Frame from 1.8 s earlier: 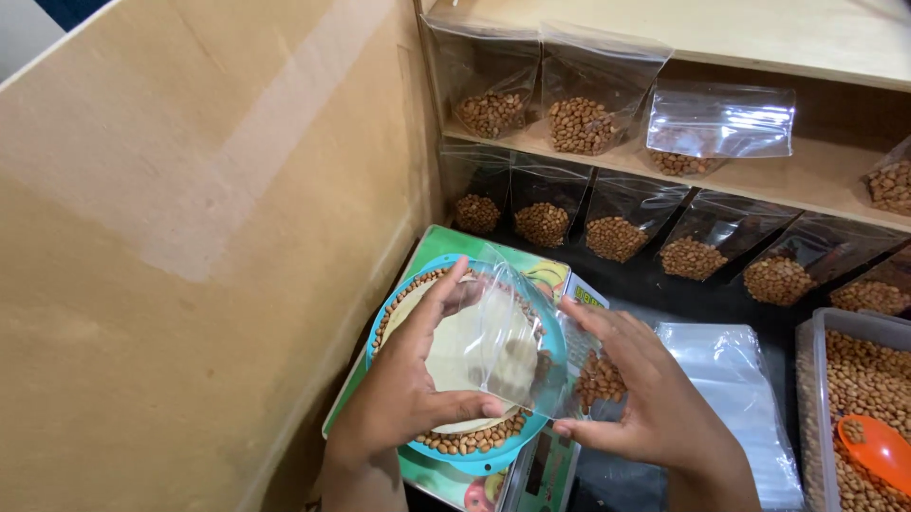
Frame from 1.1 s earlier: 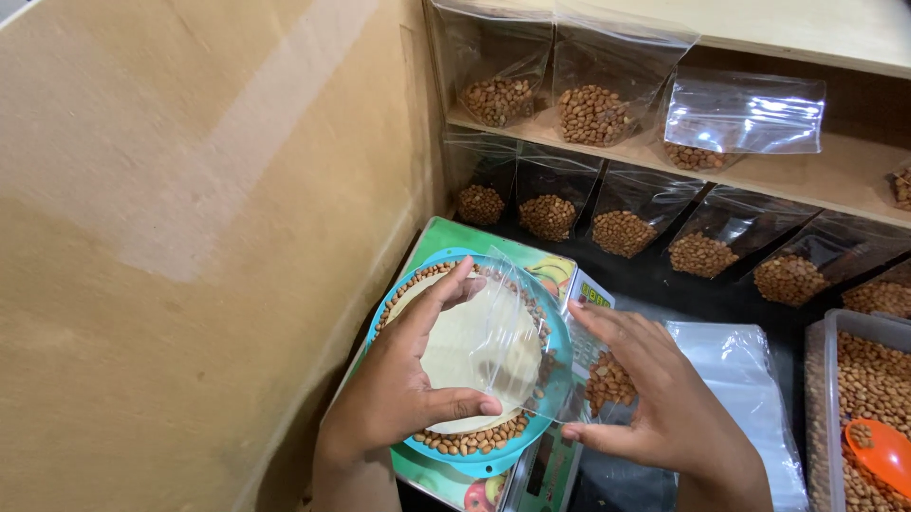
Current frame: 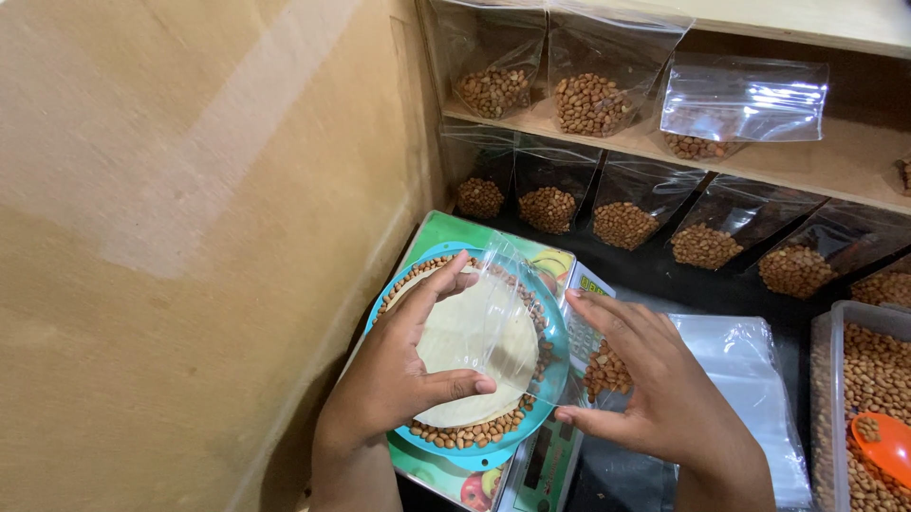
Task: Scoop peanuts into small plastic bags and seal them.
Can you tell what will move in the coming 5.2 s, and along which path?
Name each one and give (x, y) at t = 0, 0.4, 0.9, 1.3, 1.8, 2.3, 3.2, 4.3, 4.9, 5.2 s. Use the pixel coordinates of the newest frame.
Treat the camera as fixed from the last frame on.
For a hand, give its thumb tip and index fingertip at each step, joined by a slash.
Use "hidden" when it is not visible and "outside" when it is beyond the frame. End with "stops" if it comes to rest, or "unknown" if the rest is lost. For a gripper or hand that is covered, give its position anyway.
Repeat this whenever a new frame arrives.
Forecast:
clear zip bag with a few peanuts: (541, 340) (540, 339) (540, 340) (539, 340) (540, 340) (539, 340) (539, 339) (577, 397) outside outside
left hand: (495, 392)/(461, 255) (495, 391)/(459, 254) (497, 391)/(461, 255) (495, 390)/(459, 254) (495, 388)/(458, 254) (496, 389)/(458, 253) (495, 389)/(458, 255) (551, 497)/(535, 312) outside outside
right hand: (559, 424)/(574, 294) (560, 423)/(574, 294) (559, 422)/(572, 294) (558, 422)/(573, 294) (559, 421)/(572, 295) (558, 422)/(572, 296) (558, 421)/(573, 296) (593, 479)/(602, 342) outside outside

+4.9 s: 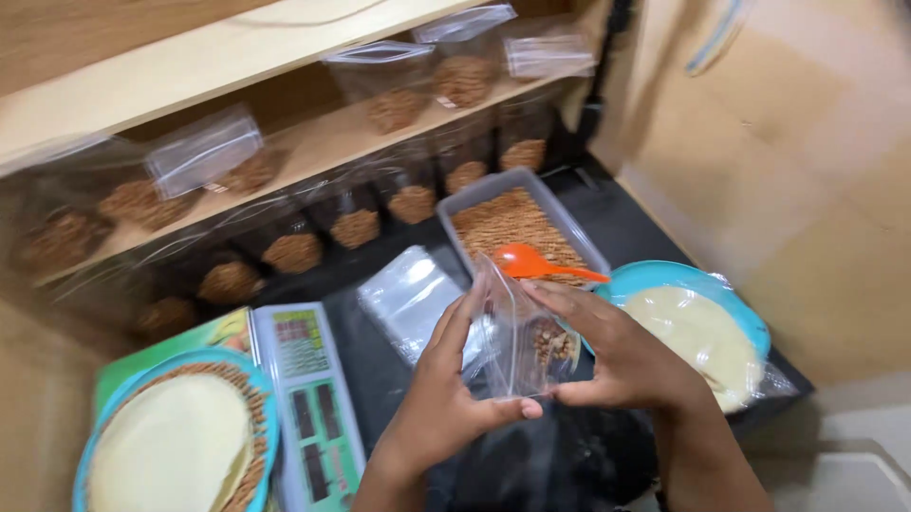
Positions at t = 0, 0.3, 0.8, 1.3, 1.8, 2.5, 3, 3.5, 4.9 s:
clear zip bag with a few peanuts: (524, 336) (649, 327) (630, 287) (522, 320) (485, 343) (479, 320) (493, 315) (517, 295) (498, 321)
left hand: (542, 413)/(481, 279) (677, 408)/(623, 249) (698, 361)/(616, 225) (584, 376)/(490, 273) (542, 410)/(459, 301) (519, 369)/(463, 261) (524, 374)/(476, 266) (399, 274)/(445, 251) (430, 278)/(435, 287)
right hand: (554, 397)/(531, 288) (651, 393)/(652, 281) (670, 379)/(676, 257) (559, 364)/(549, 249) (511, 393)/(502, 276) (507, 396)/(482, 267) (506, 381)/(480, 265) (527, 356)/(518, 260) (522, 391)/(505, 268)

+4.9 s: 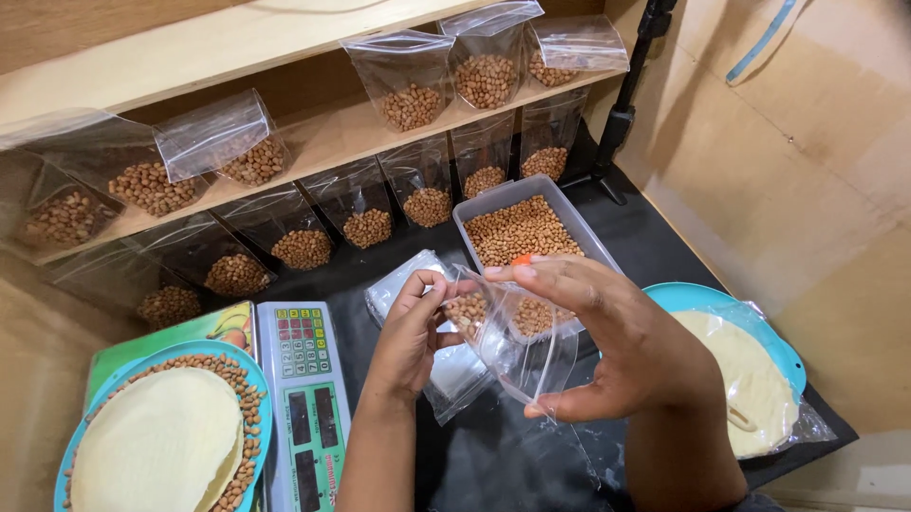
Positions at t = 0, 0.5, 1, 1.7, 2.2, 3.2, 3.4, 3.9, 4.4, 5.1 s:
clear zip bag with a few peanuts: (508, 330) (502, 322) (480, 361) (474, 360) (467, 340) (493, 342) (491, 349) (445, 357) (454, 346) (475, 341)
left hand: (440, 280)/(444, 291) (440, 282)/(448, 291) (442, 283)/(456, 290) (443, 286)/(447, 297) (434, 281)/(441, 286) (444, 366)/(458, 355) (449, 364)/(455, 345) (442, 363)/(443, 339) (441, 358)/(436, 337) (430, 360)/(437, 346)
right hand: (531, 408)/(522, 272) (536, 410)/(517, 253) (502, 265)/(478, 252) (477, 283)/(472, 299) (472, 267)/(474, 282) (494, 328)/(480, 322) (486, 311)/(481, 308) (475, 335)/(463, 324) (474, 339)/(461, 322) (478, 331)/(457, 327)

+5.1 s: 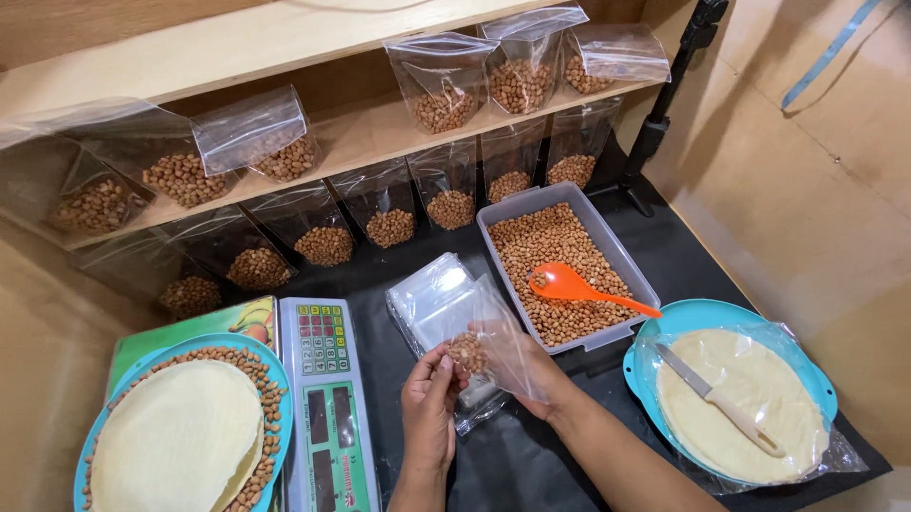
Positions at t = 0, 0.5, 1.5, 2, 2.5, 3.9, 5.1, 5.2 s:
left hand: (444, 360)/(450, 347) (444, 360)/(452, 349) (448, 361)/(451, 345) (451, 362)/(452, 345) (447, 362)/(449, 344) (446, 359)/(462, 358) (453, 361)/(463, 365) (454, 361)/(463, 366)

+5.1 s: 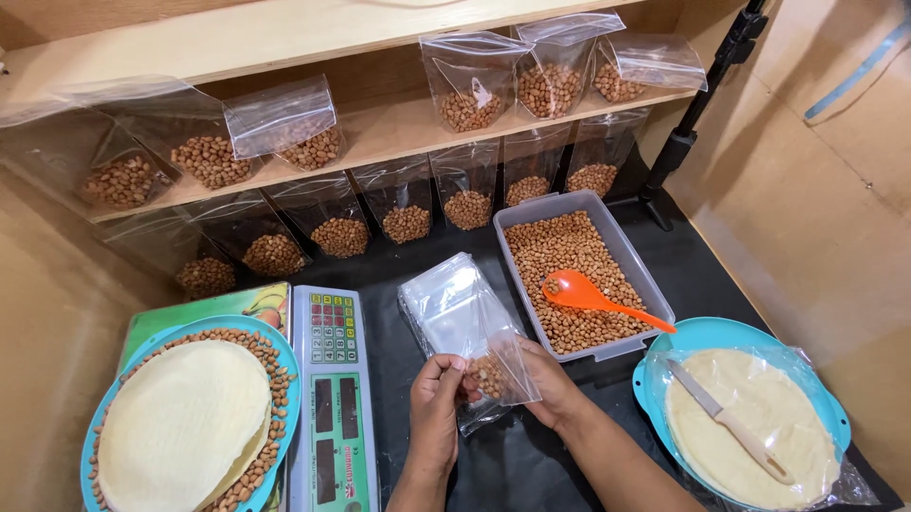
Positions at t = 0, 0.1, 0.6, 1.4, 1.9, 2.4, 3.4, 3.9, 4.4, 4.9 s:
clear zip bag with a few peanuts: (498, 361) (498, 362) (498, 363) (478, 350) (471, 345) (458, 342) (468, 339) (493, 328) (505, 339) (511, 340)
left hand: (458, 361)/(467, 366) (458, 361)/(467, 367) (459, 361)/(468, 367) (450, 357)/(462, 360) (450, 357)/(456, 345) (435, 357)/(456, 344) (491, 384)/(452, 335) (485, 374)/(457, 331) (491, 384)/(460, 334) (493, 386)/(464, 338)
right hand: (502, 344)/(487, 346) (502, 343)/(487, 345) (503, 343)/(486, 345) (501, 345)/(483, 343) (500, 344)/(484, 339) (497, 343)/(485, 338) (499, 345)/(481, 321) (494, 374)/(497, 310) (490, 387)/(509, 299) (491, 390)/(506, 302)

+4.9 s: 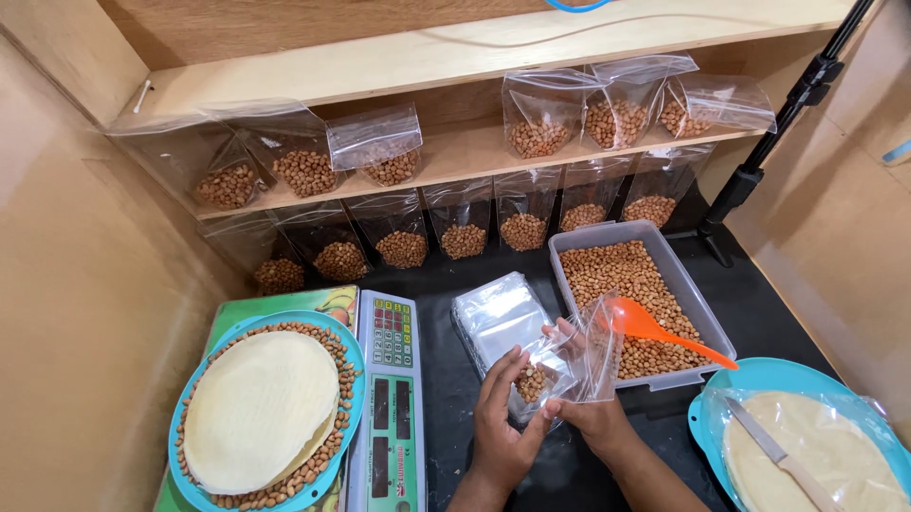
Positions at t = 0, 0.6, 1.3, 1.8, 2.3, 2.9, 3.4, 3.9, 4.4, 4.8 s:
clear zip bag with a few peanuts: (571, 361) (573, 364) (591, 360) (625, 377) (558, 367) (523, 353) (551, 369) (569, 384) (573, 368) (576, 369)
left hand: (552, 404)/(524, 354) (552, 402)/(525, 355) (571, 427)/(544, 365) (661, 461)/(586, 312) (594, 471)/(533, 288) (564, 427)/(505, 295) (590, 468)/(527, 302) (609, 498)/(552, 305) (618, 462)/(555, 302) (612, 440)/(558, 309)
right hand: (549, 408)/(564, 324) (548, 398)/(565, 326) (575, 407)/(585, 319) (608, 435)/(629, 319) (574, 434)/(559, 311) (603, 430)/(584, 309) (587, 441)/(570, 325) (602, 450)/(582, 325) (615, 438)/(596, 303) (616, 467)/(605, 303)

